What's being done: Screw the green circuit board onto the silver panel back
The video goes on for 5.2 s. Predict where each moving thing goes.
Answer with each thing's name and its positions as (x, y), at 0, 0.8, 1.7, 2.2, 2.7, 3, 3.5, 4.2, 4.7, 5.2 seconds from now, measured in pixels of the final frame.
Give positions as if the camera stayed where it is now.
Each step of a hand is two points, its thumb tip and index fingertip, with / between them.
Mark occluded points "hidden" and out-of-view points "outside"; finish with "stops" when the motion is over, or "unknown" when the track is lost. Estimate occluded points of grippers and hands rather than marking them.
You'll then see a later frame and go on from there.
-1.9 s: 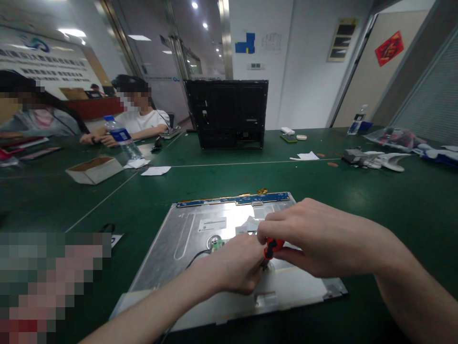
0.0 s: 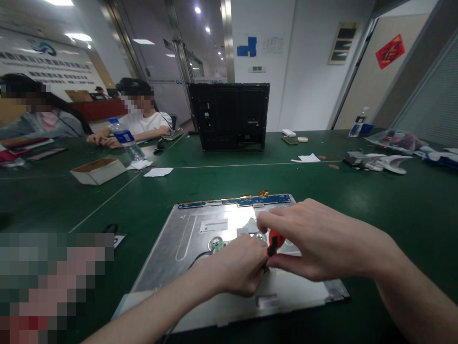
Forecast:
right hand: (278, 254)/(274, 244) (278, 253)/(276, 250) (279, 252)/(279, 253) (285, 255)/(285, 255) (280, 257)/(280, 254) (281, 252)/(281, 253) (279, 253)/(278, 254) stops

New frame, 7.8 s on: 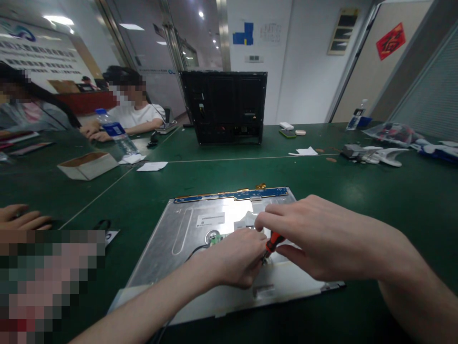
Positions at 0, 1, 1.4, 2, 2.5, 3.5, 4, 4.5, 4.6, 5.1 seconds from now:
right hand: (281, 251)/(272, 244) (278, 252)/(267, 241) (279, 252)/(271, 243) (275, 245)/(267, 237) (274, 246)/(268, 234) (281, 247)/(269, 237) (281, 248)/(271, 237) (277, 246)/(270, 235) (282, 246)/(274, 238) (281, 249)/(272, 239)

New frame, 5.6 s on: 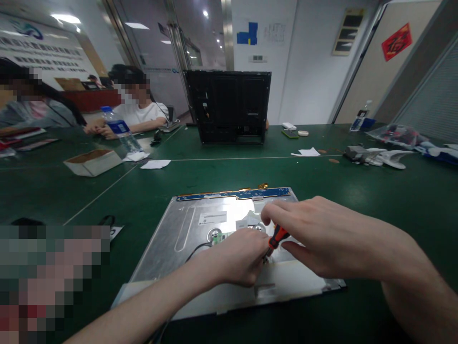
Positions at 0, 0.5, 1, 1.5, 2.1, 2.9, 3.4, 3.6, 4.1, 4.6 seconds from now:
right hand: (287, 244)/(277, 237) (285, 247)/(271, 235) (285, 244)/(279, 240) (285, 246)/(281, 243) (287, 244)/(277, 239) (279, 254)/(272, 242) (277, 247)/(273, 236) (285, 248)/(275, 241) stops

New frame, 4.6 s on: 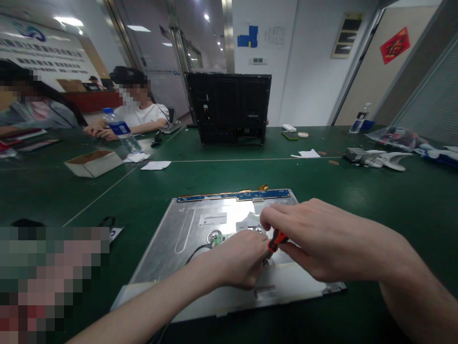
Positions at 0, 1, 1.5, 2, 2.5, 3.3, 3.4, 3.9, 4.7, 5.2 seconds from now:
left hand: (258, 268)/(259, 268) (258, 268)/(260, 268) (256, 268)/(259, 269) (258, 269)/(263, 268) (260, 268)/(261, 268) (259, 267)/(259, 268) (259, 266)/(260, 268) (262, 268)/(262, 268) (255, 254)/(256, 250) outside/(289, 324)
right hand: (284, 248)/(276, 241) (285, 251)/(275, 244) (283, 254)/(271, 243) (282, 258)/(270, 244) (279, 253)/(268, 239) (284, 245)/(276, 239) (281, 245)/(276, 239) (281, 247)/(276, 240) (276, 242)/(269, 230) (255, 234)/(276, 230)

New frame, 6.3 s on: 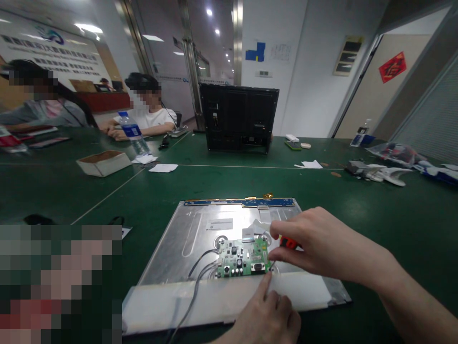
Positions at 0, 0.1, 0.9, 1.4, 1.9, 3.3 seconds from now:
right hand: (274, 256)/(282, 248) (277, 251)/(279, 246) (278, 239)/(280, 223) (277, 248)/(288, 228) (285, 244)/(291, 228) (288, 244)/(288, 223)

